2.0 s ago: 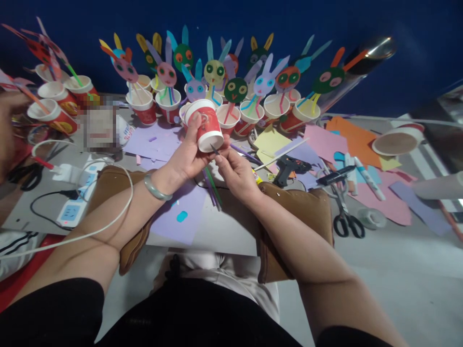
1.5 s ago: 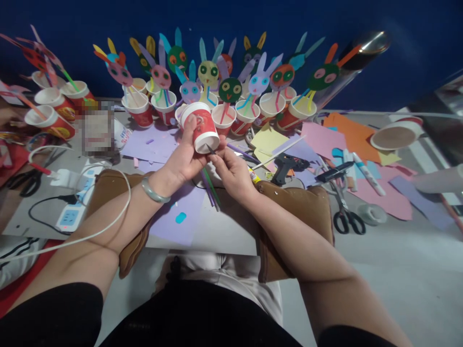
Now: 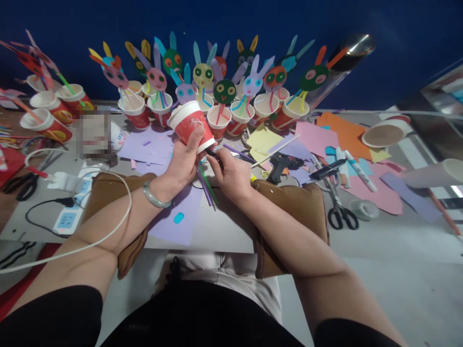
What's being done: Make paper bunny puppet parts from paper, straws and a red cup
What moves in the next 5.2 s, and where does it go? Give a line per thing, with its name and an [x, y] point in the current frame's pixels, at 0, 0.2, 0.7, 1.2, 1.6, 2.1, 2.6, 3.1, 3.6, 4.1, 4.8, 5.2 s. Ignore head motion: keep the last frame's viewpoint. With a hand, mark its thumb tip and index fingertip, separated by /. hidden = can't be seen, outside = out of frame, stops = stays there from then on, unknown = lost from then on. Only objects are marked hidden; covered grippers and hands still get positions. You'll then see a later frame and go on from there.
left hand: [200, 114]/[202, 127] [199, 115]/[201, 127] [206, 120]/[202, 131] [201, 123]/[205, 128] [213, 125]/[207, 124] [212, 125]/[206, 128] [213, 124]/[206, 130] [209, 121]/[206, 132] [207, 122]/[207, 134] [207, 123]/[207, 135] [186, 108]/[205, 128] [188, 112]/[208, 131]
right hand: [207, 155]/[212, 160] [208, 155]/[212, 162] [204, 153]/[213, 163] [208, 145]/[216, 161] [215, 152]/[220, 156] [213, 152]/[219, 156] [214, 153]/[217, 157] [211, 156]/[214, 156] [213, 156]/[213, 157] [211, 156]/[210, 151] stops

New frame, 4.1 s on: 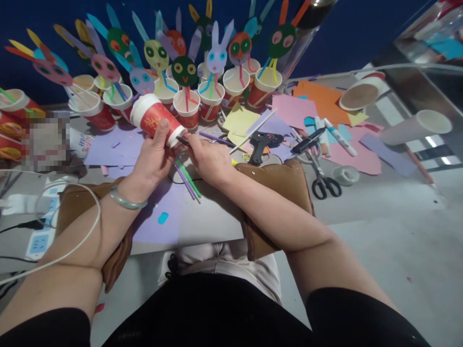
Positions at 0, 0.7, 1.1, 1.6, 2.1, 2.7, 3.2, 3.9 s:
left hand: [168, 113]/[174, 126] [141, 99]/[169, 119] [145, 103]/[174, 121] [158, 109]/[174, 124] [161, 110]/[173, 122] [163, 111]/[175, 124] [155, 107]/[174, 123] [138, 99]/[169, 117]
right hand: [184, 148]/[183, 143] [180, 148]/[180, 146] [180, 146]/[181, 144] [184, 146]/[184, 146] [180, 144]/[188, 151] [181, 147]/[182, 146] [180, 147]/[182, 147] [173, 152]/[181, 156]

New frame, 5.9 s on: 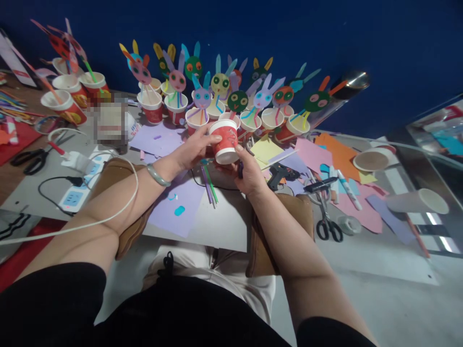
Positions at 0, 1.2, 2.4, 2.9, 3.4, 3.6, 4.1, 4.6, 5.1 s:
red paper cup: [224, 142] [218, 145] [220, 155] [218, 154] [218, 153] [218, 152] [219, 153] stops
small black thread snips: [240, 166] hidden hidden [235, 157] [230, 159] [230, 157] [229, 157] [229, 158] [246, 153]
left hand: [223, 138]/[225, 127] [212, 133]/[212, 133] [221, 149]/[216, 148] [222, 149]/[218, 148] [221, 151]/[218, 149] stops

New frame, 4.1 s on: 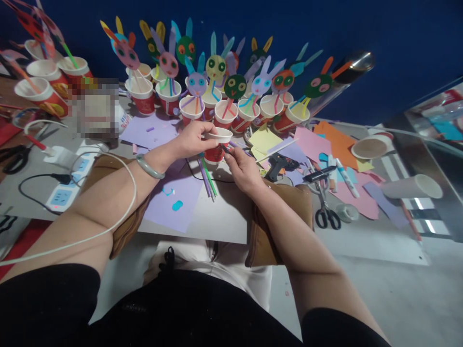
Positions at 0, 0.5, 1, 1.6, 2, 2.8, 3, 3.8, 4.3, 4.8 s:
red paper cup: [216, 145] [217, 144] [219, 145] [227, 145] [224, 146] [220, 136] [220, 137] [221, 138] [221, 135] [222, 134]
small black thread snips: [227, 147] [228, 148] [245, 143] [253, 145] [253, 145] [235, 147] [231, 148] stops
left hand: [218, 144]/[215, 141] [217, 144]/[214, 141] [216, 142]/[213, 138] [225, 158]/[229, 132] [224, 159]/[231, 129] [219, 138]/[215, 135] [215, 138]/[214, 137] [215, 144]/[218, 140] [218, 145]/[218, 142] [221, 148]/[220, 145]
right hand: [222, 152]/[229, 162] [223, 151]/[230, 162] [231, 146]/[240, 154] [222, 155]/[238, 146] [223, 154]/[240, 144] [228, 149]/[233, 156] [224, 151]/[232, 159] [225, 153]/[229, 158] [224, 150]/[231, 160] [224, 151]/[232, 160]

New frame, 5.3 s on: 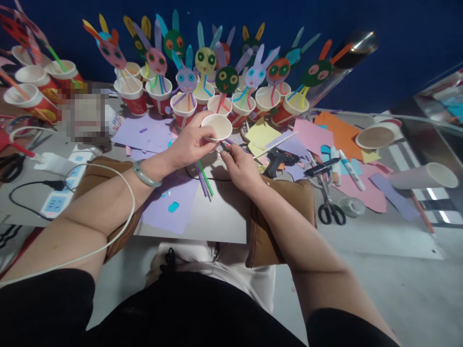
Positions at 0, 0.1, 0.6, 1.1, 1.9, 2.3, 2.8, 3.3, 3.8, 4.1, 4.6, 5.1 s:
red paper cup: [215, 133] [215, 132] [215, 133] [217, 134] [210, 137] [212, 134] [211, 135] [205, 127] [222, 136] [217, 138] stops
small black thread snips: [226, 147] [226, 147] [226, 147] [230, 142] [228, 144] [227, 146] [229, 145] [239, 137] [246, 135] [242, 135] [240, 137] [240, 138]
left hand: [215, 147]/[214, 144] [217, 147]/[214, 143] [217, 146]/[214, 143] [223, 146]/[217, 108] [219, 150]/[212, 119] [219, 152]/[214, 115] [217, 152]/[214, 117] [215, 133]/[213, 116] [219, 139]/[223, 117] [214, 136]/[216, 122] [212, 136]/[212, 132] [212, 139]/[211, 137]
right hand: [218, 149]/[226, 157] [219, 151]/[225, 155] [219, 151]/[225, 155] [226, 140]/[229, 154] [225, 149]/[229, 152] [224, 142]/[229, 155] [221, 145]/[227, 157] [229, 141]/[236, 150] [218, 154]/[241, 144] [215, 154]/[237, 145] [211, 156]/[230, 146] [211, 158]/[233, 147]

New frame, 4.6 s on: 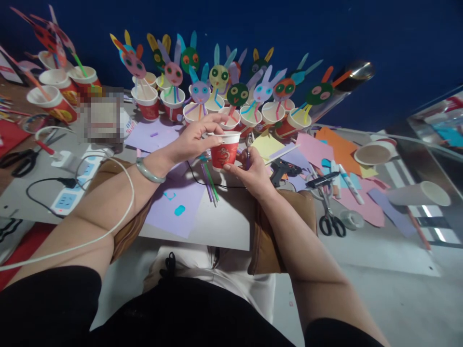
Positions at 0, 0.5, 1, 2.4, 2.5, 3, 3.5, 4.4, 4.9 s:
red paper cup: [225, 149] [226, 149] [229, 146] [230, 149] [230, 149] [232, 152] [231, 153] [230, 153] [231, 157]
small black thread snips: [249, 147] [249, 148] [256, 149] [253, 149] [252, 150] [267, 152] [267, 150] [266, 148] [273, 151]
left hand: [223, 144]/[223, 141] [223, 148]/[222, 146] [224, 159]/[230, 107] [226, 165]/[235, 105] [226, 166]/[236, 107] [231, 172]/[240, 117] [229, 170]/[237, 118] [228, 169]/[236, 119] [227, 173]/[240, 123]
right hand: [221, 164]/[238, 154] [221, 165]/[241, 156] [224, 167]/[249, 157] [220, 170]/[240, 154] [218, 170]/[238, 153] [226, 169]/[255, 155] [227, 166]/[254, 155] [226, 168]/[254, 156] [261, 142]/[266, 153]

